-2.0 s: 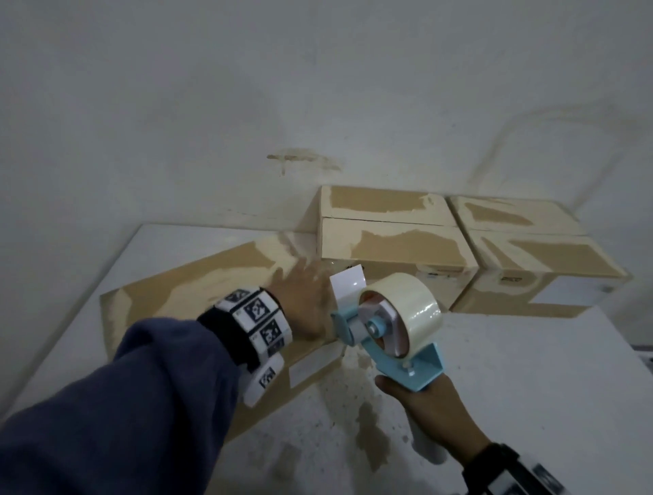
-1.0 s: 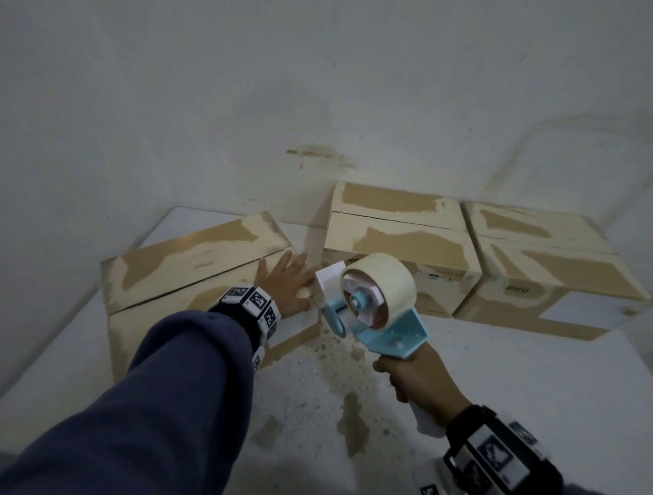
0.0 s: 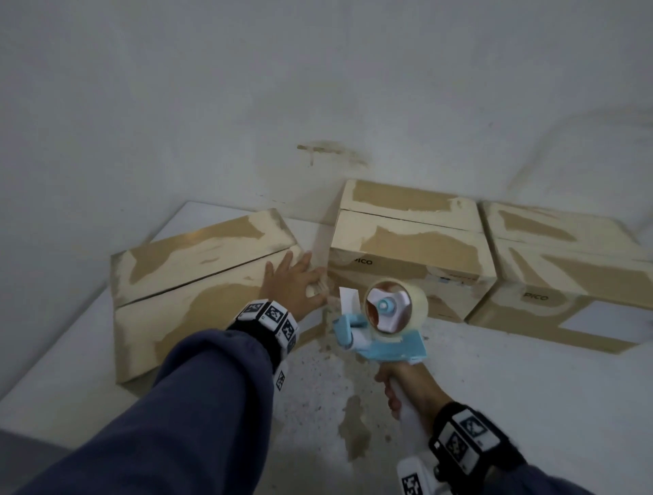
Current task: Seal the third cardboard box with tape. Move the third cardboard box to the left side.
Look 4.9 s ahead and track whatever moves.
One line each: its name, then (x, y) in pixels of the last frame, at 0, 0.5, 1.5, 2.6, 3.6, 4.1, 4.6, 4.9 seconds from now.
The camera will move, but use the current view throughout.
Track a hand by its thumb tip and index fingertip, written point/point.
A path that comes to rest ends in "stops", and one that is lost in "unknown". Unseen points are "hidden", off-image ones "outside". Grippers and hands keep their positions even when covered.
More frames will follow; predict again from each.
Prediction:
blue tape dispenser with tape roll: (385, 324) (412, 369) (428, 363) stops
left hand: (328, 295)/(324, 266) (341, 296)/(326, 262) (355, 311)/(318, 264) (152, 324)/(131, 296) (161, 289)/(150, 274) (155, 276)/(146, 270) (153, 274)/(167, 253) (153, 277)/(148, 257)
right hand: (380, 384)/(391, 375) (442, 403)/(439, 375) (399, 316)/(387, 298) (335, 286)/(328, 276) (312, 263)/(307, 246) (305, 246)/(306, 239) (301, 250)/(282, 238) (305, 252)/(290, 231)

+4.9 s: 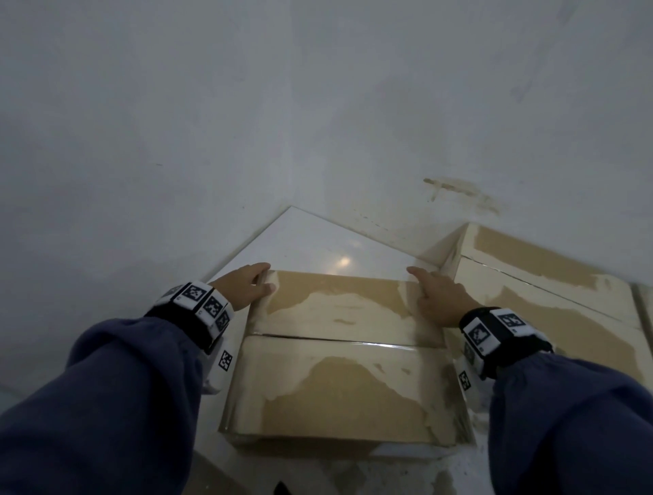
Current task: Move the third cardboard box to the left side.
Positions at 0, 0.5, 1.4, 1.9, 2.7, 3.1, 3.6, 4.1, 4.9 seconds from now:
cardboard box with white label: (345, 359) (345, 359) (344, 344) (342, 329) (348, 314) (348, 311) (344, 296) (336, 293) (332, 298)
left hand: (272, 286)/(267, 263) (277, 308)/(259, 293) (275, 322)/(260, 282) (273, 316)/(256, 284) (305, 333)/(258, 300) (264, 326)/(248, 315) (248, 308)/(249, 300) (233, 302)/(229, 307) (245, 288)/(243, 292)
right hand: (423, 299)/(407, 270) (429, 318)/(425, 279) (417, 338)/(429, 303) (414, 325)/(424, 304) (403, 366)/(436, 310) (424, 363)/(435, 334) (416, 353)/(426, 332) (424, 363)/(428, 364) (414, 347)/(418, 343)

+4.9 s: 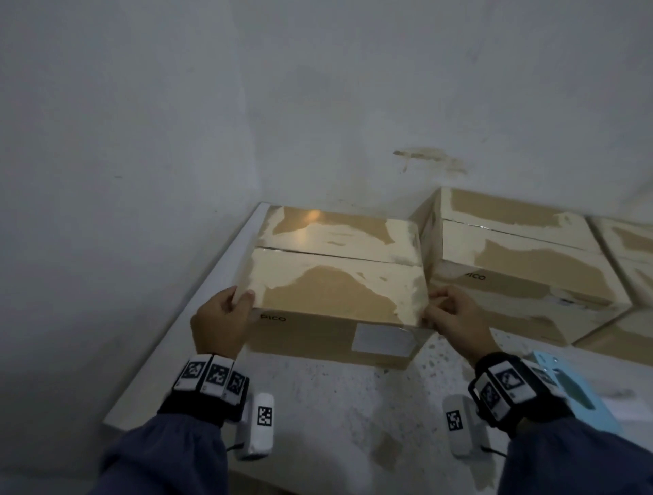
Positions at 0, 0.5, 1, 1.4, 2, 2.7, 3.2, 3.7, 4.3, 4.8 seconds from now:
cardboard box with white label: (337, 283) (326, 309) (331, 321) stops
left hand: (245, 291)/(242, 296) (247, 307)/(250, 265) (260, 314)/(258, 281) (275, 268)/(264, 275) (268, 265)/(269, 264) (269, 263)/(265, 254) (279, 282)/(270, 266) (271, 271)/(275, 263) (253, 290)/(248, 264) (331, 328)/(312, 274)
right hand: (423, 312)/(426, 307) (418, 315)/(418, 290) (429, 305)/(432, 281) (432, 275)/(423, 278) (427, 275)/(422, 285) (428, 277)/(429, 286) (429, 297)/(419, 283) (431, 287)/(418, 282) (410, 309)/(415, 271) (322, 312)/(319, 275)

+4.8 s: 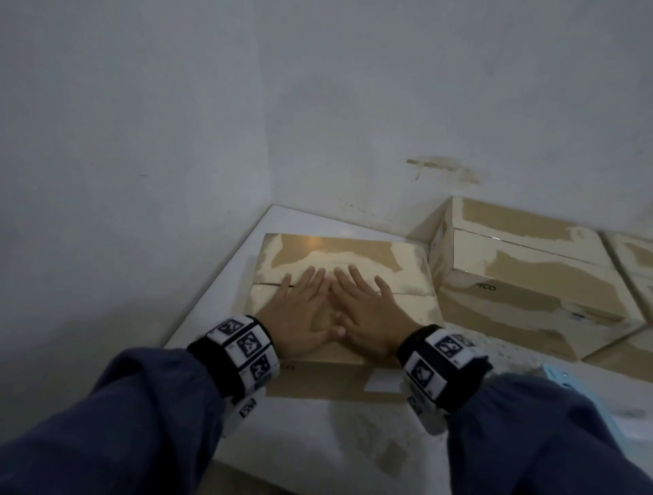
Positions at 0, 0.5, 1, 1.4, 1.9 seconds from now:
cardboard box with white label: (342, 309) (342, 309) (343, 309) (359, 261) (376, 227)
left hand: (343, 332)/(326, 278) (308, 325)/(288, 273) (333, 376)/(338, 298) (341, 299)/(361, 264) (370, 256)/(375, 226)
right hand: (334, 316)/(332, 280) (396, 326)/(401, 284) (374, 383)/(382, 293) (379, 333)/(386, 295) (394, 262)/(397, 232)

